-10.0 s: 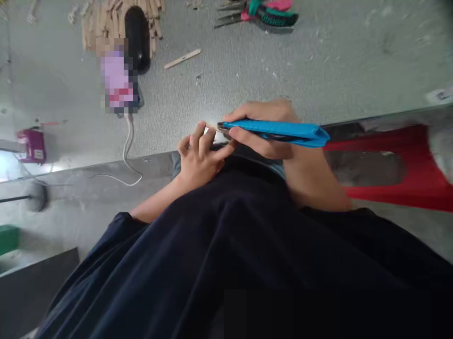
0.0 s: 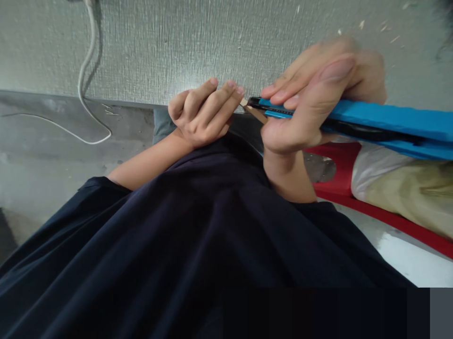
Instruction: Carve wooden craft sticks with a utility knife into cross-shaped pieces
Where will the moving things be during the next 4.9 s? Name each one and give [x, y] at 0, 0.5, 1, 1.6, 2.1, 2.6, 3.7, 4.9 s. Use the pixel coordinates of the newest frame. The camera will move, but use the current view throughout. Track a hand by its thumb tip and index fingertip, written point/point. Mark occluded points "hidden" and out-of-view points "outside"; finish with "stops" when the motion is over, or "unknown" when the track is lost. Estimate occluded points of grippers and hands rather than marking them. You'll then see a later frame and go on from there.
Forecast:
blue utility knife: [350, 121] [351, 119] [351, 118] [386, 99] [387, 106] [449, 70] [391, 90] [394, 93]
wooden craft stick: [247, 106] [248, 107] [248, 108] [245, 108] [242, 107] [241, 109] [230, 103] [239, 112]
left hand: [228, 108]/[221, 94] [225, 111]/[220, 98] [227, 112]/[222, 94] [227, 118]/[216, 92] [220, 114]/[211, 97] [221, 121]/[209, 102] [215, 121]/[201, 106] [227, 126]/[212, 97]

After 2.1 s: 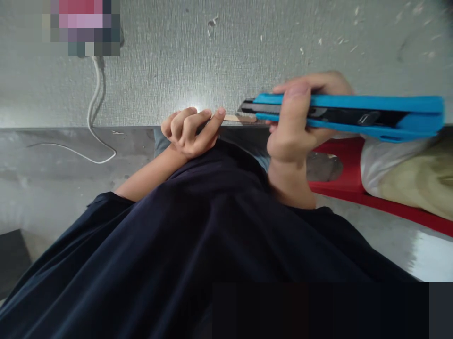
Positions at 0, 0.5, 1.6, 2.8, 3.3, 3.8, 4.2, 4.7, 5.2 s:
blue utility knife: [338, 113] [367, 86] [325, 105] [329, 107] [327, 118] [326, 117] [323, 123] [323, 126] [322, 128]
wooden craft stick: [234, 118] [232, 120] [223, 115] [231, 123] stops
left hand: [213, 126]/[204, 112] [215, 132]/[203, 117] [210, 133]/[196, 120] [222, 136]/[205, 112] [222, 133]/[206, 116] [221, 134]/[207, 114] [219, 135]/[207, 113] [220, 134]/[208, 114] [217, 136]/[204, 111]
right hand: [299, 85]/[265, 100] [390, 17]/[336, 67] unknown

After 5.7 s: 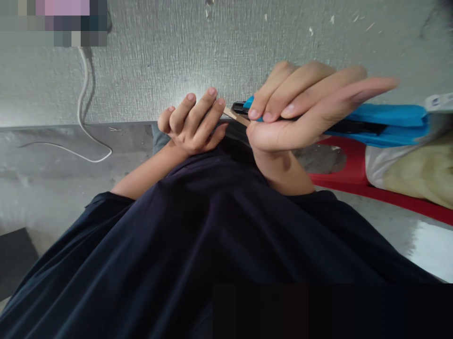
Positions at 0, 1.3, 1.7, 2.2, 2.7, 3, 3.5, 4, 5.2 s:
blue utility knife: [333, 119] [351, 117] [351, 110] [359, 94] [359, 92] [353, 99] [354, 98] [351, 102] [342, 109]
wooden craft stick: [232, 114] [232, 109] [231, 108] [229, 108] [229, 101] [227, 102] [226, 110] [225, 110] [221, 111]
left hand: [218, 128]/[205, 109] [220, 129]/[202, 105] [219, 128]/[202, 107] [220, 124]/[202, 115] [238, 148]/[215, 98] [232, 125]/[220, 104] [219, 122]/[210, 108] [209, 120]/[207, 111] [227, 123]/[212, 107]
right hand: [364, 86]/[284, 110] [413, 96]/[312, 104] [415, 49]/[299, 103] [421, 71]/[304, 89] unknown

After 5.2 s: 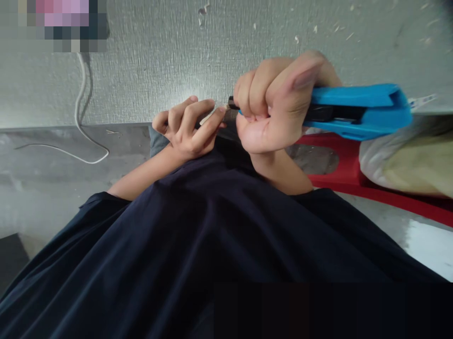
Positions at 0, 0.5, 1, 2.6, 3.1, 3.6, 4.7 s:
blue utility knife: [322, 108] [328, 102] [331, 101] [314, 123] [308, 125] [303, 126] [302, 117]
wooden craft stick: [216, 113] [215, 112] [215, 112] [217, 114] [221, 111] [224, 109] [220, 114]

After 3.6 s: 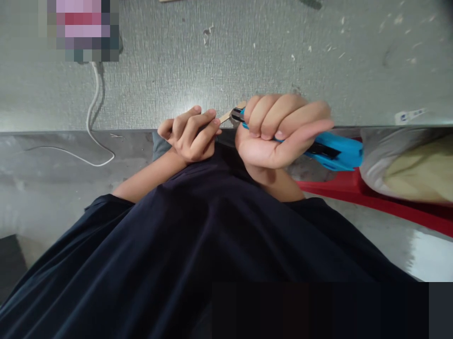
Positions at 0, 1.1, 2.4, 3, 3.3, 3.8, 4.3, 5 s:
blue utility knife: [297, 137] [296, 129] [286, 142] [311, 122] [311, 115] [345, 99] [340, 94] [331, 97]
wooden craft stick: [226, 117] [221, 122] [221, 121] [225, 119] [223, 121] [227, 115] [226, 119] [220, 131]
left hand: [214, 129]/[204, 122] [215, 118]/[204, 122] [214, 131]/[208, 125] [216, 127]/[204, 123] [214, 126]/[206, 125] [212, 134]/[214, 124] [202, 127]/[213, 123] [203, 132]/[210, 113]
right hand: [339, 126]/[272, 137] [335, 119]/[270, 127] [315, 121]/[261, 129] [357, 74]/[288, 115] [400, 90]/[287, 109] [379, 46]/[305, 99] [373, 50]/[287, 104] [367, 68]/[279, 110]

